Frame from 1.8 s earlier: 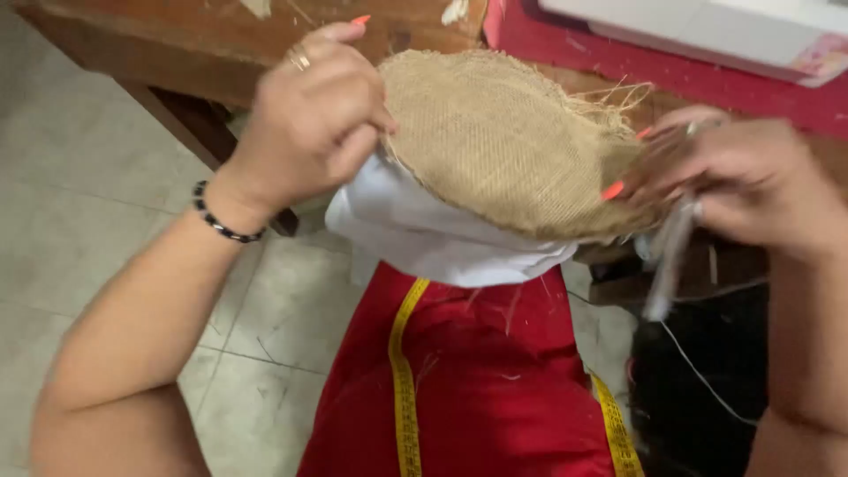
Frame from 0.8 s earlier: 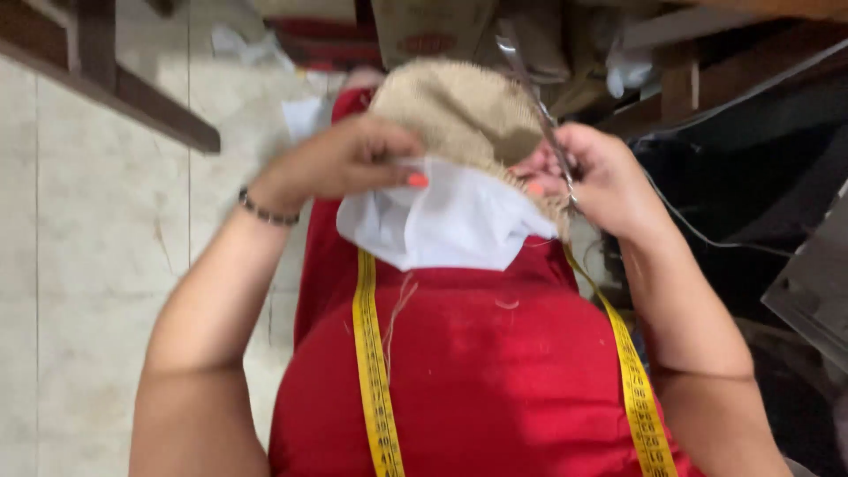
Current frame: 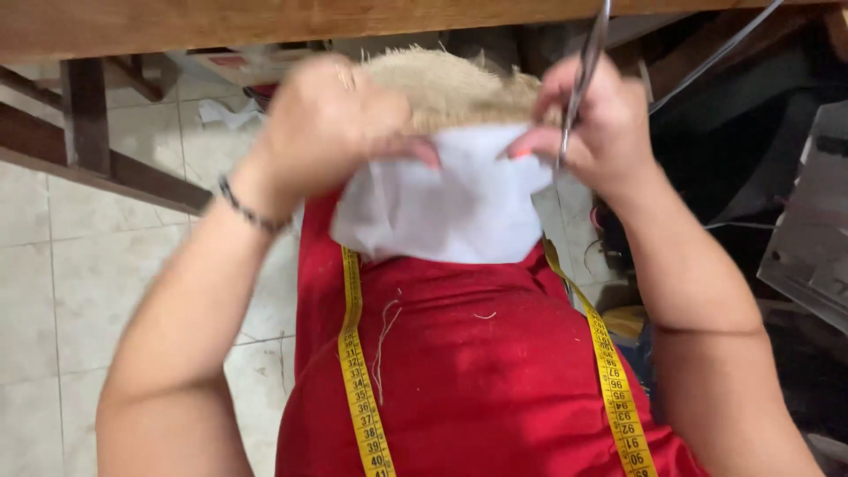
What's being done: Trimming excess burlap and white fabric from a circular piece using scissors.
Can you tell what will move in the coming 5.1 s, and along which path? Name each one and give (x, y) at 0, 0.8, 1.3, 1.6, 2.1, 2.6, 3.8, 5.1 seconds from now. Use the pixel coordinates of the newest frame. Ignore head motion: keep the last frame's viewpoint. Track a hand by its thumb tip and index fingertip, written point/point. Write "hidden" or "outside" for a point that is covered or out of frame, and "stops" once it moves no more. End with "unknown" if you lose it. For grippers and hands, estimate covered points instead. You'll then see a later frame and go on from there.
burlap and white fabric piece: (444, 156) (401, 154) (407, 148) (402, 149) (387, 162) (383, 175) (379, 153) (440, 189)
metal scissors: (584, 82) (544, 111) (589, 87) (656, 87) (536, 161) (525, 196) (647, 48) (669, 138)
left hand: (446, 162)/(378, 136) (459, 211)/(395, 170) (362, 146)/(369, 153) (410, 161)/(387, 186) (408, 200)/(365, 207) (356, 146)/(341, 168) (429, 173)/(444, 183) (484, 85)/(479, 108)
right hand: (509, 155)/(543, 101) (492, 183)/(515, 134) (493, 115)/(511, 85) (537, 134)/(588, 123) (485, 230)/(515, 217) (483, 246)/(512, 236) (630, 163)/(637, 79) (662, 234)/(636, 189)

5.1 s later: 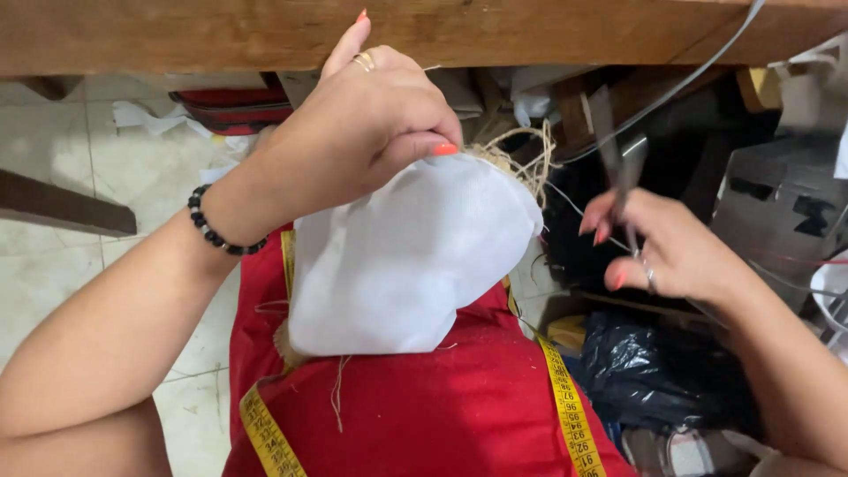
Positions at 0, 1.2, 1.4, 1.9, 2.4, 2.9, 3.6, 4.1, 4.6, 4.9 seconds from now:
burlap and white fabric piece: (404, 241) (413, 251) (415, 252) (411, 250) (427, 211) (402, 245) (444, 242) (430, 242) (417, 241) (406, 243)
metal scissors: (620, 186) (571, 235) (556, 223) (641, 167) (674, 117) (549, 162) (565, 214) (560, 217) (632, 171) (577, 132)
left hand: (451, 136)/(445, 157) (483, 150)/(486, 177) (484, 150)/(497, 146) (484, 136)/(469, 118) (444, 73)/(426, 55) (433, 186)/(431, 158) (459, 190)/(442, 184) (462, 187)/(470, 172) (465, 191)/(456, 144) (442, 206)/(447, 146)
right hand: (617, 279)/(589, 229) (593, 323)/(600, 277) (578, 316)/(597, 267) (587, 267)/(563, 176) (611, 123)/(619, 103) (521, 186)/(524, 175) (563, 291)/(588, 218) (566, 301)/(592, 228) (612, 290)/(618, 221) (521, 210)/(530, 182)

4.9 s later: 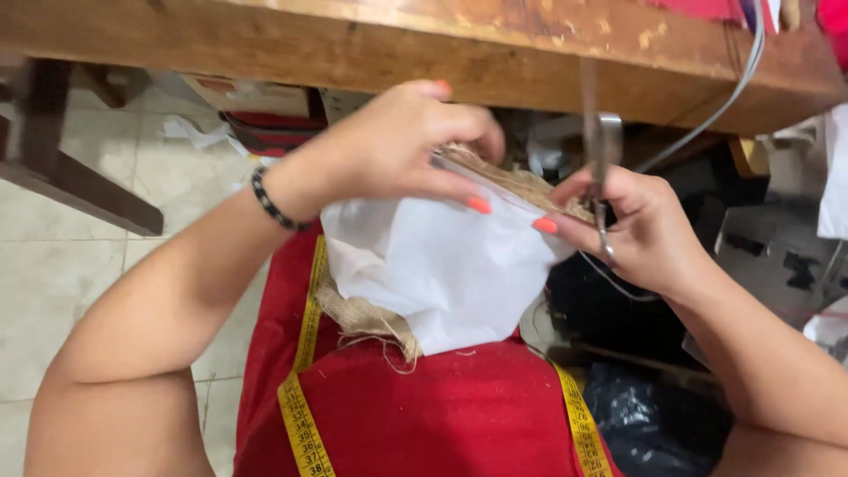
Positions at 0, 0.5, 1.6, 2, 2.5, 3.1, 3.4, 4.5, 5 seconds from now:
burlap and white fabric piece: (444, 245) (428, 234) (437, 246) (438, 245) (420, 227) (436, 240) (430, 239) (416, 254) (415, 253)
metal scissors: (599, 166) (636, 163) (558, 255) (629, 213) (634, 177) (565, 244) (544, 243) (556, 246) (574, 225)
left hand: (485, 208)/(491, 162) (500, 171)/(497, 162) (503, 215)/(486, 203) (505, 217)/(487, 194) (446, 134)/(437, 132) (482, 195)/(466, 201) (480, 203)/(465, 212) (483, 237)/(472, 179) (423, 217)/(418, 204)
right hand: (545, 229)/(555, 205) (595, 237)/(599, 180) (557, 326)/(587, 290) (590, 297)/(580, 232) (562, 207)/(573, 188) (558, 308)/(576, 250) (543, 309)/(558, 255) (554, 310)/(589, 278) (527, 255)/(537, 238)

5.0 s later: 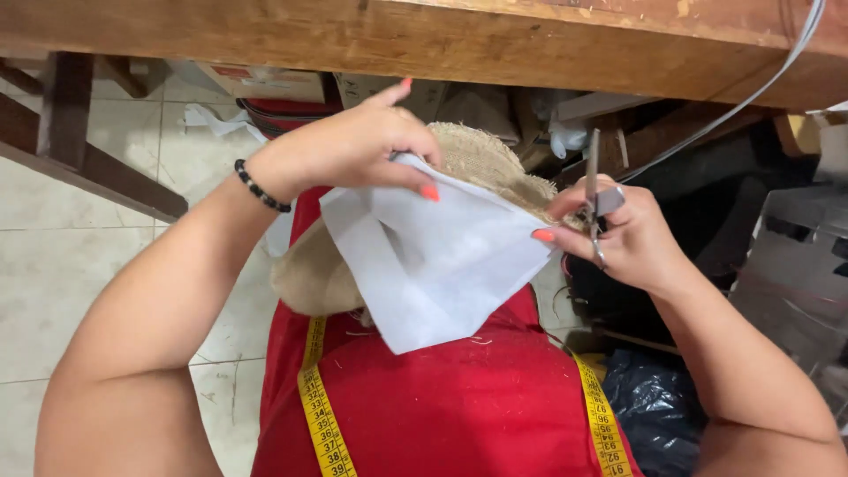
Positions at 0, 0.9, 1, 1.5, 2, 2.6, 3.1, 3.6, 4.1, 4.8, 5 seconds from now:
burlap and white fabric piece: (427, 236) (435, 223) (432, 220) (422, 224) (419, 228) (425, 223) (435, 214) (427, 216) (417, 216) (421, 224) (427, 217)
metal scissors: (594, 205) (561, 228) (558, 226) (564, 227) (569, 228) (603, 197) (573, 243) (562, 244) (552, 243) (556, 184) (599, 200)
left hand: (434, 199)/(430, 185) (482, 203)/(475, 195) (479, 198)/(470, 193) (479, 207)/(473, 192) (483, 218)/(477, 162) (459, 160)/(454, 160) (444, 169)/(473, 180) (454, 175)/(476, 186) (476, 199)/(477, 169) (455, 184)/(478, 141) (453, 144)/(449, 149)
right hand: (543, 237)/(554, 219) (564, 295)/(567, 234) (557, 289)/(573, 239) (573, 300)/(584, 246) (566, 289)/(597, 255) (543, 222)/(553, 211) (570, 308)/(584, 252) (560, 303)/(595, 269) (555, 319)/(581, 272) (521, 235)/(540, 231) (547, 240)/(567, 231)

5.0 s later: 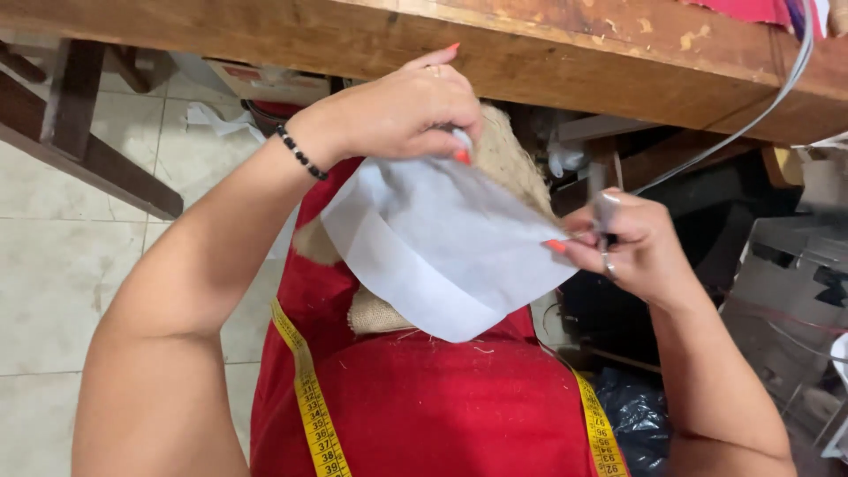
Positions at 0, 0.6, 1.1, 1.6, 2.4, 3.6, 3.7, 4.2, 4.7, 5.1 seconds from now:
burlap and white fabric piece: (437, 223) (426, 230) (414, 226) (411, 238) (404, 225) (403, 223) (405, 226) (407, 234) (440, 241) (434, 241)
metal scissors: (603, 215) (560, 234) (543, 255) (537, 202) (551, 231) (544, 222) (546, 202) (587, 232) (589, 213) (573, 215)
left hand: (468, 153)/(464, 158) (469, 213)/(480, 185) (473, 223)/(485, 180) (462, 230)/(475, 179) (467, 221)/(470, 203) (462, 225)/(477, 172) (439, 188)/(482, 163) (473, 133)/(463, 153) (471, 201)/(482, 205) (477, 204)/(484, 199)
right hand: (551, 251)/(571, 243) (557, 304)/(574, 253) (539, 308)/(578, 277) (510, 245)/(546, 259) (537, 303)/(533, 256) (527, 297)/(529, 249) (497, 270)/(523, 212) (535, 227)/(549, 225) (515, 249)/(530, 237) (541, 296)/(546, 253)

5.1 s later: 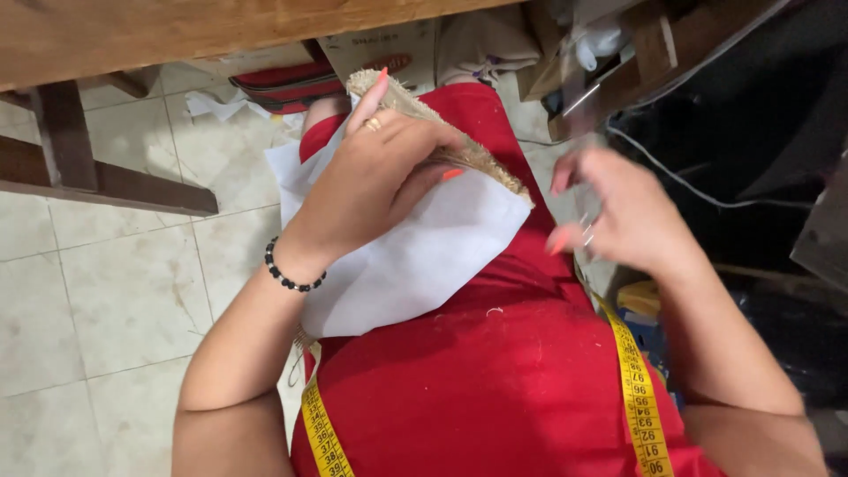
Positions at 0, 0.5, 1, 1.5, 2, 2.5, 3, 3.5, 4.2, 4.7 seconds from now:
burlap and white fabric piece: (404, 219) (389, 230) (374, 237) (373, 228) (366, 229) (366, 235) stops
metal scissors: (583, 139) (538, 200) (542, 181) (542, 172) (553, 165) (553, 157) (558, 162) (565, 171) (562, 176) (551, 170)
left hand: (448, 162)/(453, 154) (438, 154)/(452, 136) (434, 176)/(438, 115) (416, 116)/(401, 113) (412, 117)/(402, 122) (422, 122)/(418, 129) (428, 123)/(418, 131) (428, 125)/(419, 132) (423, 128)/(412, 136) (432, 136)/(422, 141)
right hand: (552, 251)/(559, 191) (542, 274)/(578, 231) (561, 263)/(587, 234) (557, 255)/(586, 205) (563, 250)/(603, 217) (565, 246)/(610, 201) (565, 257)/(610, 204) (577, 272)/(619, 209) (564, 260)/(605, 221) (569, 264)/(600, 218)

